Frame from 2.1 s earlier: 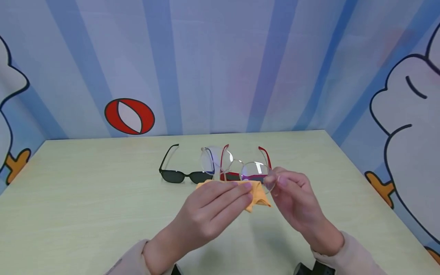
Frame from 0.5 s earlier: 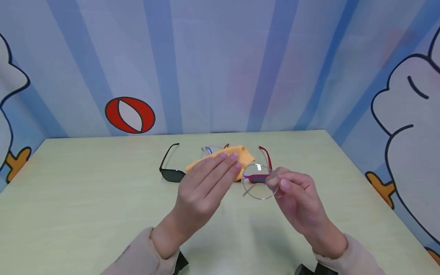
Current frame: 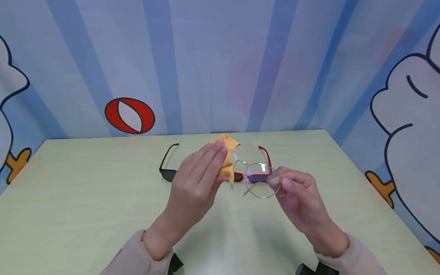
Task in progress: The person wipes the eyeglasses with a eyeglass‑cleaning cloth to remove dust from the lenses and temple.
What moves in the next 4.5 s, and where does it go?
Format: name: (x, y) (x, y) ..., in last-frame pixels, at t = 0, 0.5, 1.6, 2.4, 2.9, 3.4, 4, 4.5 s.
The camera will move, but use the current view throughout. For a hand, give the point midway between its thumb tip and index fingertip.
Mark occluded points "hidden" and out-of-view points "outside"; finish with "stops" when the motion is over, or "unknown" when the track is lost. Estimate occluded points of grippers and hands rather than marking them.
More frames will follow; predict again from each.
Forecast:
gold round wire-frame eyeglasses: (241, 164) (243, 164) (251, 162) (246, 166) (245, 170) (248, 167) (249, 165) (243, 172)
orange cleaning cloth: (225, 154) (230, 152) (216, 155) (232, 156) (232, 159) (220, 162) (219, 154) (229, 161)
left hand: (227, 161) (233, 161) (216, 162) (234, 165) (237, 169) (222, 169) (222, 165) (237, 171)
right hand: (272, 176) (274, 178) (281, 174) (277, 177) (275, 179) (279, 178) (278, 178) (272, 181)

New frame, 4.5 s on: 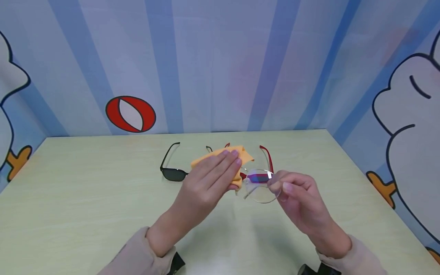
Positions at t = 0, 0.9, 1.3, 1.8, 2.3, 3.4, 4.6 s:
gold round wire-frame eyeglasses: (245, 172) (246, 174) (244, 178) (241, 182) (245, 191) (251, 217) (246, 216)
orange cleaning cloth: (231, 160) (225, 165) (224, 170) (221, 178) (220, 200) (252, 191) (248, 194)
left hand: (238, 171) (228, 172) (223, 173) (222, 177) (224, 190) (247, 196) (240, 200)
right hand: (273, 181) (278, 183) (276, 180) (271, 169) (269, 175) (253, 177) (254, 178)

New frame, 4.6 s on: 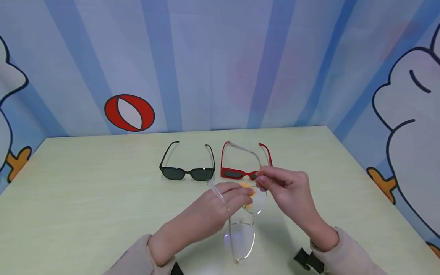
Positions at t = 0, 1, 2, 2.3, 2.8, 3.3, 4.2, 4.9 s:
gold round wire-frame eyeglasses: (245, 214) (256, 219) (244, 211) (259, 219) (276, 220) (267, 222) (266, 218) (264, 211)
orange cleaning cloth: (247, 192) (250, 202) (244, 195) (250, 200) (257, 212) (259, 210) (248, 206) (256, 230)
left hand: (240, 198) (244, 204) (239, 196) (246, 204) (258, 208) (256, 212) (245, 204) (247, 228)
right hand: (253, 176) (252, 177) (252, 177) (249, 177) (247, 182) (254, 179) (257, 175) (260, 169)

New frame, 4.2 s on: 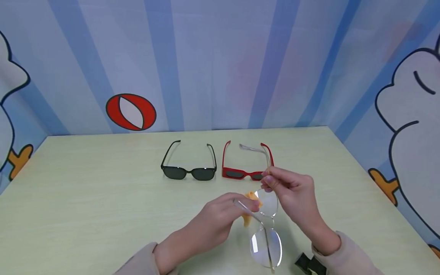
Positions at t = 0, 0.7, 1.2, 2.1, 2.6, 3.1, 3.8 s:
gold round wire-frame eyeglasses: (267, 218) (266, 211) (265, 210) (272, 209) (273, 210) (272, 200) (264, 194)
orange cleaning cloth: (250, 206) (258, 231) (263, 234) (273, 235) (276, 238) (266, 236) (251, 216)
left hand: (247, 205) (249, 229) (260, 231) (268, 231) (267, 246) (258, 240) (246, 215)
right hand: (259, 176) (262, 170) (262, 167) (261, 165) (261, 164) (271, 160) (275, 158)

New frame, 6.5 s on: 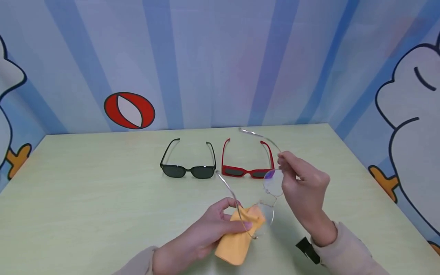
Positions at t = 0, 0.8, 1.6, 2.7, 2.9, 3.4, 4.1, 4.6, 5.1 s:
gold round wire-frame eyeglasses: (267, 197) (270, 189) (268, 193) (268, 197) (268, 197) (268, 192) (250, 205) (246, 208) (243, 208)
orange cleaning cloth: (241, 234) (240, 207) (244, 227) (232, 224) (224, 220) (206, 207) (231, 159) (255, 172) (244, 161)
left hand: (245, 212) (235, 185) (246, 209) (235, 203) (229, 194) (210, 180) (229, 145) (258, 161) (245, 151)
right hand: (277, 155) (279, 150) (278, 153) (283, 161) (281, 162) (289, 160) (260, 159) (253, 160) (249, 164)

